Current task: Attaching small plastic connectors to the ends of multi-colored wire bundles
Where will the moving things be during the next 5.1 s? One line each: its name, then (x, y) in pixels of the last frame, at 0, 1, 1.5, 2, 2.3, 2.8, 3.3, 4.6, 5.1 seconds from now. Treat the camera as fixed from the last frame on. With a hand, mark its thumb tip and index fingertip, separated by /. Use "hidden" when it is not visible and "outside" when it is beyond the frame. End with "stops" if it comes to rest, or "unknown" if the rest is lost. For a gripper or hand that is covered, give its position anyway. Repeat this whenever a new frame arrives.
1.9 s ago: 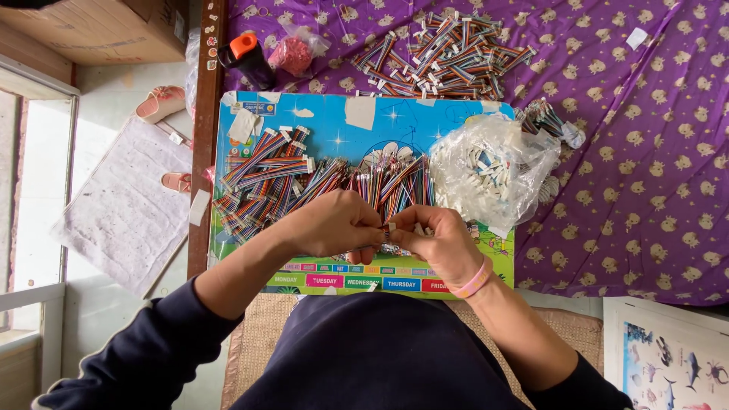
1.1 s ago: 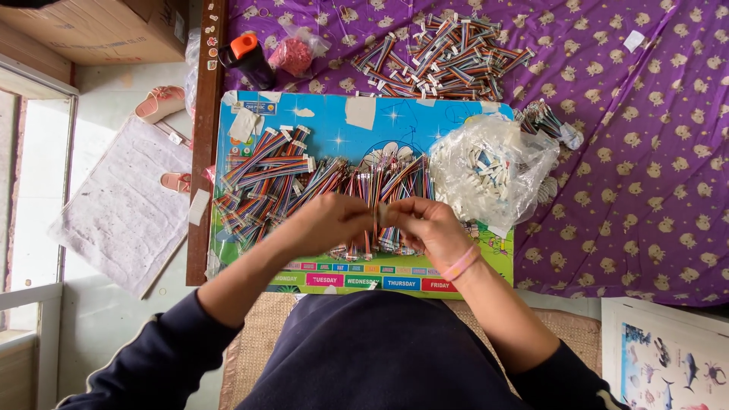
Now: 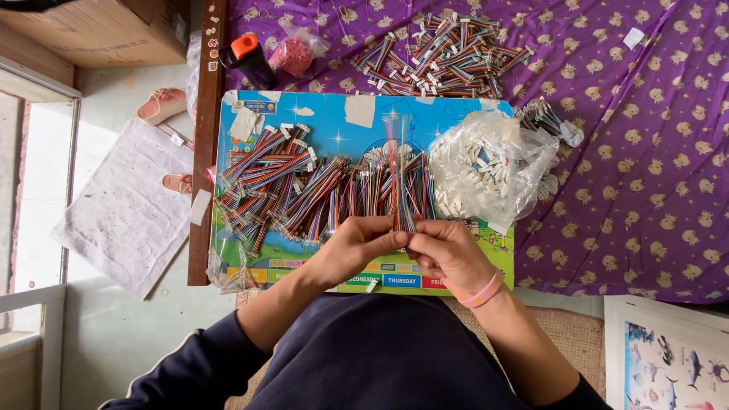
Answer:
multi-colored ribbon wire bundle: (398, 177) (386, 240) (381, 241) (375, 220) (374, 230) (369, 241) (352, 244) (344, 250) (342, 249)
small white plastic connector: hidden hidden hidden hidden hidden hidden (417, 220) (413, 225) (405, 231)
handful of white plastic connectors: hidden hidden hidden (429, 214) (435, 230) hidden hidden hidden (439, 235)
left hand: (407, 238)/(398, 253) (423, 218)/(415, 237) (416, 212)/(404, 229) (391, 189)/(397, 201) (405, 214)/(407, 226) (409, 232)/(410, 244) (405, 237)/(404, 250) (398, 239)/(398, 251) (397, 240)/(393, 259)
right hand: (408, 239)/(403, 245) (405, 181)/(398, 193) (407, 172)/(413, 205) (412, 169)/(390, 170) (419, 211)/(401, 184) (414, 217)/(399, 202) (427, 226)/(414, 214) (421, 231)/(413, 224) (406, 237)/(405, 235)

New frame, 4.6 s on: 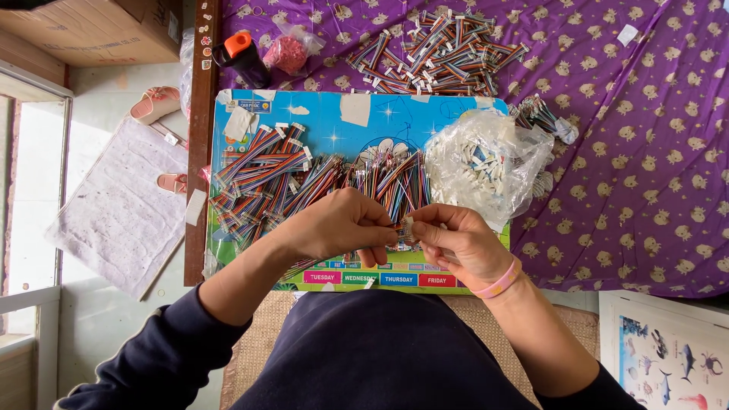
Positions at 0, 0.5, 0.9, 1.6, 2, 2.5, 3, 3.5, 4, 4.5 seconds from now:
multi-colored ribbon wire bundle: (339, 248) (338, 248) (339, 240) (331, 238) (339, 231) (274, 171) (274, 171) (274, 171) hidden hidden
multi-colored ribbon wire bundle: hidden hidden hidden hidden hidden hidden hidden (376, 191) (388, 185) (427, 168)
small white plastic connector: (409, 223) (400, 229) (393, 230) (386, 224) (376, 217) (307, 151) (307, 151) (307, 151) hidden hidden
handful of white plastic connectors: hidden (434, 233) (430, 234) (421, 227) (429, 230) (437, 233) (428, 252) hidden hidden hidden
left hand: (393, 238)/(394, 250) (392, 239)/(389, 257) (382, 239)/(380, 258) (375, 237)/(378, 254) (369, 228)/(360, 251) (367, 241)/(362, 214) (367, 242)/(371, 240) (374, 222)/(374, 220) (387, 211)/(397, 206) (420, 221)/(421, 242)
right hand: (416, 229)/(409, 222) (402, 235)/(401, 233) (392, 232)/(390, 232) (389, 231)/(387, 228) (381, 223)/(377, 222) (417, 203)/(405, 205) (406, 224)/(398, 226) (406, 223)/(403, 226) (421, 210)/(422, 219) (411, 230)/(406, 236)

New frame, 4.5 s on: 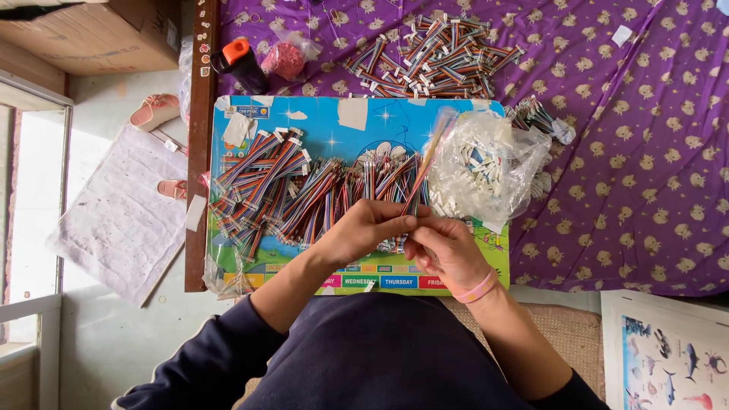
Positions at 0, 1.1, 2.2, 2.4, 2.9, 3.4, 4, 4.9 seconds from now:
multi-colored ribbon wire bundle: (425, 169) (384, 252) (358, 254) (356, 260) (350, 254) (339, 256) (336, 259) (333, 253)
left hand: (418, 221)/(420, 242) (414, 223)/(406, 238) (396, 233)/(397, 245) (394, 243)/(395, 253) (395, 235)/(398, 246) (396, 253)/(395, 262) (396, 260)/(394, 268) (391, 249)/(396, 252)
right hand: (410, 231)/(405, 237) (408, 186)/(405, 209) (411, 208)/(398, 197) (409, 208)/(404, 216) (408, 232)/(397, 232) (421, 241)/(406, 225) (422, 245)/(406, 230) (416, 240)/(405, 227)

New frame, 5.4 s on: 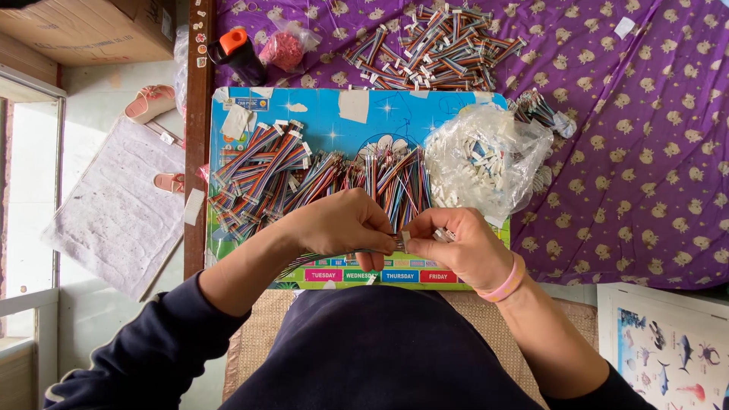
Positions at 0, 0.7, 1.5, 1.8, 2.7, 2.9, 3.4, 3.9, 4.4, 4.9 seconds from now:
multi-colored ribbon wire bundle: (336, 251) (338, 240) (343, 213) (346, 216) (343, 217) (345, 219) (348, 222) (349, 229) (341, 225) (284, 166)
small white plastic connector: (406, 237) (402, 233) (414, 218) (417, 219) (410, 222) (409, 220) (411, 224) (401, 223) (398, 216) (351, 171)
left hand: (394, 247)/(394, 256) (385, 237)/(388, 255) (393, 222)/(388, 219) (397, 221)/(392, 221) (396, 227)/(396, 215) (383, 225)/(375, 235) (391, 227)/(381, 234) (384, 230)/(377, 240) (382, 225)/(378, 232) (307, 157)/(305, 165)
right hand: (406, 243)/(403, 239) (400, 238)/(396, 237) (416, 222)/(411, 218) (422, 221)/(414, 218) (416, 229)/(407, 221) (411, 229)/(407, 219) (412, 232)/(408, 225) (401, 231)/(400, 224) (400, 223)/(398, 216) (405, 210)/(400, 212)

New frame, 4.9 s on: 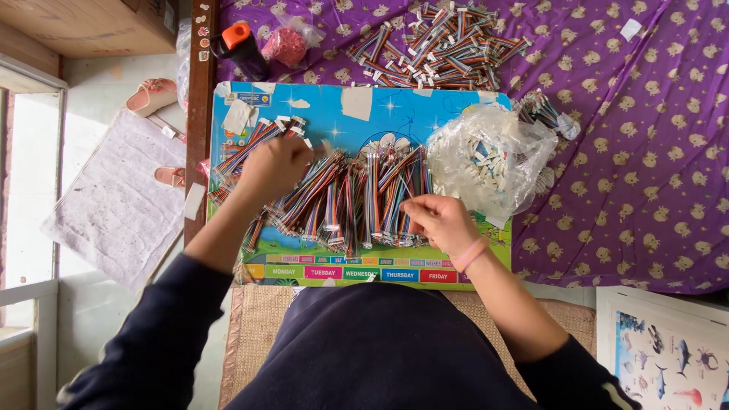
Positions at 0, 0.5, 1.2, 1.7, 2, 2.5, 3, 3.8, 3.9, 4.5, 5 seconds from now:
multi-colored ribbon wire bundle: hidden (367, 189) (426, 187) (431, 149) (405, 144) (391, 141) (389, 143) (376, 226) (374, 227) stops
small white plastic connector: (353, 169) (313, 130) stops
left hand: (308, 153)/(307, 161) (368, 203)/(361, 215) (378, 199)/(387, 200) (427, 201)/(422, 207) (424, 192)/(408, 215) (421, 184)/(414, 202) (408, 149)/(405, 167) (415, 187)/(412, 197) (410, 179)/(408, 191) (411, 182)/(409, 200) (410, 189)/(408, 202)
right hand: (406, 208)/(401, 210) (382, 210)/(383, 215) (441, 211)/(440, 227) (413, 214)/(406, 215) (415, 217)/(421, 232) (409, 207)/(412, 219) (411, 210)/(417, 223) (415, 162)/(396, 159) (408, 163)/(394, 156) (409, 167)/(397, 166) (413, 166)/(396, 165)

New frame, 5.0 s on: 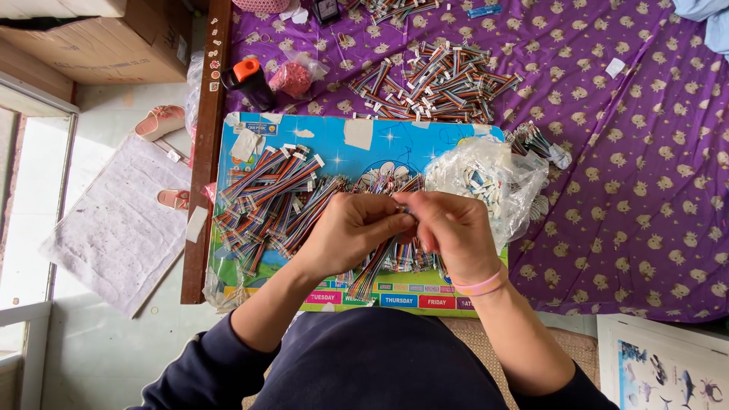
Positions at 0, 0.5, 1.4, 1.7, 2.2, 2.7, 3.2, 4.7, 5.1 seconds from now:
multi-colored ribbon wire bundle: (377, 257) (356, 243) (360, 254) (350, 258) (350, 258) (348, 256) (347, 254) (337, 265) (337, 268)
small white plastic connector: hidden (422, 215) (414, 236) (416, 234) (416, 236) (413, 237) (410, 232) (406, 244) (406, 246)
left hand: (413, 218)/(411, 231) (386, 212)/(391, 221) (405, 248)/(406, 257) (403, 251)/(404, 254) (401, 254)/(402, 257) (402, 253)/(402, 257) (400, 247)/(395, 258) (388, 245)/(386, 263) (391, 246)/(391, 263)
right hand: (415, 197)/(400, 195) (434, 209)/(416, 193) (424, 242)/(413, 231) (427, 242)/(417, 228) (426, 244)/(416, 229) (421, 244)/(412, 232) (414, 238)/(409, 227) (411, 251)/(407, 241) (410, 254)/(405, 246)

